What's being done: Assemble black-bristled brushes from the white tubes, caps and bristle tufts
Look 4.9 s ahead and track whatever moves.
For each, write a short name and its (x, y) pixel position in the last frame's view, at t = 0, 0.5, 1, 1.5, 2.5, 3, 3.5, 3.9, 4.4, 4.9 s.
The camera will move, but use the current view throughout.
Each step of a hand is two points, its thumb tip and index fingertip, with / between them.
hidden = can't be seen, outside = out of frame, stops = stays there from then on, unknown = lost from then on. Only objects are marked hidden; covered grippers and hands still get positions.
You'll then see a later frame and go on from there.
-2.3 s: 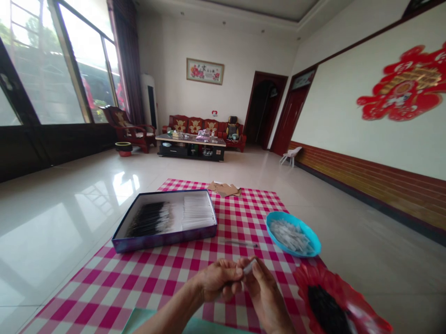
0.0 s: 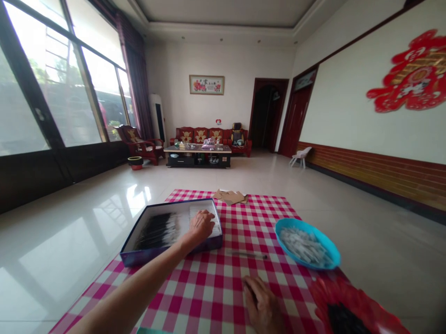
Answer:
translucent pen tube: (247, 254) (250, 256) (246, 270) (237, 275) (232, 275) stops
small black cap: (265, 257) (265, 257) (260, 274) (259, 276) (256, 273) (254, 275) (254, 275) (255, 277) (262, 271) (336, 289)
left hand: (213, 223)/(216, 221) (254, 258)/(253, 256) (244, 270)/(245, 276) (247, 278)/(246, 284) (247, 278)/(246, 281) (248, 278)/(246, 281) (247, 279)/(246, 282) (248, 279)/(245, 284) (245, 278)/(245, 283) (246, 279)/(248, 278)
right hand: (246, 284)/(240, 278) (259, 279)/(255, 270) (265, 273)/(261, 270) (259, 275)/(256, 275) (257, 277)/(254, 268) (256, 280)/(252, 272) (255, 278)/(252, 274) (256, 276)/(253, 281) (263, 273)/(260, 267) (339, 293)/(333, 288)

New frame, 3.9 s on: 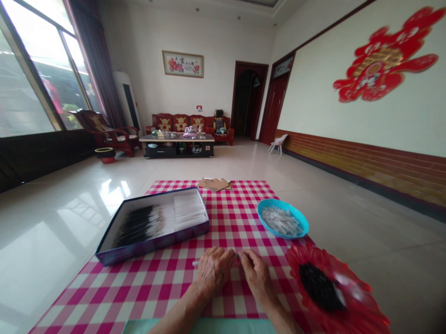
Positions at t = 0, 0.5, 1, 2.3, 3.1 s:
translucent pen tube: (220, 257) (216, 259) (218, 257) (228, 255) (238, 258)
small black cap: (240, 254) (247, 248) (306, 252) hidden hidden
left hand: (234, 256)/(231, 262) (232, 256)/(232, 261) (233, 257)/(234, 255) (232, 256)/(236, 256) (241, 259)/(240, 272)
right hand: (241, 253)/(239, 258) (247, 249)/(245, 245) (309, 255)/(304, 252) (247, 250)/(244, 249) (249, 247)/(242, 244)

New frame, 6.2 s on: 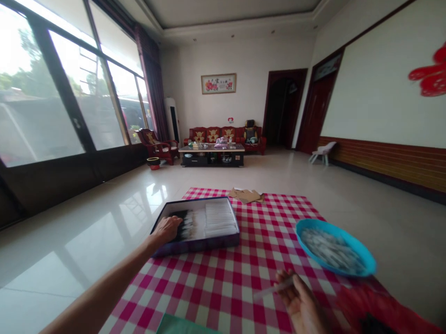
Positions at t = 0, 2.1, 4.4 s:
translucent pen tube: (272, 290) (218, 213) hidden
right hand: (293, 276)/(291, 272) (280, 287)/(276, 280) (279, 331)/(269, 320)

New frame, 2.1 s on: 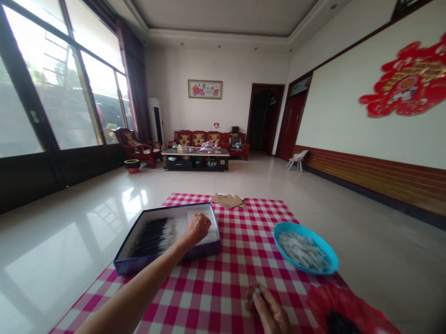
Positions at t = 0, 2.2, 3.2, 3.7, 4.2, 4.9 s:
dark blue box of tubes and refills: (169, 237) (168, 236) (180, 255) stops
left hand: (209, 223)/(210, 228) (179, 255)/(176, 257) (187, 287)/(184, 292) outside (209, 299)/(213, 304) (219, 272)/(220, 271)
right hand: (256, 293)/(253, 285) outside/(246, 328) outside/(245, 332) outside (243, 321)/(237, 319) (243, 321)/(238, 316)

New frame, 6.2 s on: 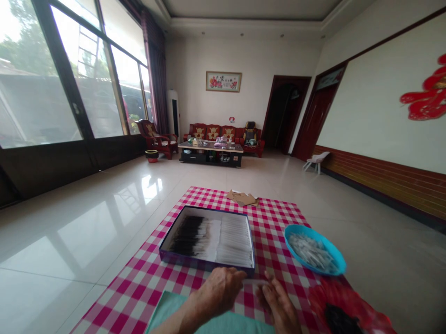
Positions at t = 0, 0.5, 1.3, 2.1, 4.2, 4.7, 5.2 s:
dark blue box of tubes and refills: (208, 240) (210, 242) hidden (217, 235) stops
red flower-shaped dish of black parts: (347, 311) (347, 311) (347, 311) (347, 311) (324, 297) (305, 279) (305, 279)
translucent white tube: (254, 282) (199, 255) (231, 235) (221, 247) (218, 253) (234, 239) (221, 220)
left hand: (237, 282)/(242, 285) (204, 259)/(205, 260) (229, 241)/(232, 241) (219, 248)/(222, 246) (219, 258)/(224, 252) (236, 235)/(239, 237) (223, 222)/(226, 216)
right hand: (267, 287)/(264, 277) (245, 283)/(241, 271) unknown

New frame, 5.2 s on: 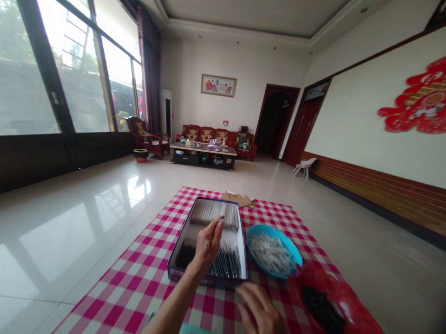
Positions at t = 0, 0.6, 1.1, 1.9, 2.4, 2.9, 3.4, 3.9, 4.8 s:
translucent white tube: (218, 222) (218, 222) (217, 223) (245, 235) (241, 232) (231, 229) (236, 234) (238, 235) (251, 242)
thin black refill stick: hidden (223, 256) (221, 252) (268, 227) (248, 230) hidden hidden hidden hidden
left hand: (221, 224)/(224, 218) (220, 224)/(222, 221) (219, 224)/(221, 220) (248, 238)/(253, 238) (245, 234)/(247, 236) (233, 231)/(237, 232) (239, 237)/(247, 235) (240, 239)/(245, 237) (255, 247)/(259, 246)
right hand: (244, 303)/(233, 289) (228, 251)/(225, 247) (226, 250)/(224, 247) (271, 225)/(291, 215) (254, 227)/(250, 225) (262, 242)/(256, 238) (262, 250)/(255, 247) (256, 246)/(253, 246) (313, 286)/(306, 285)

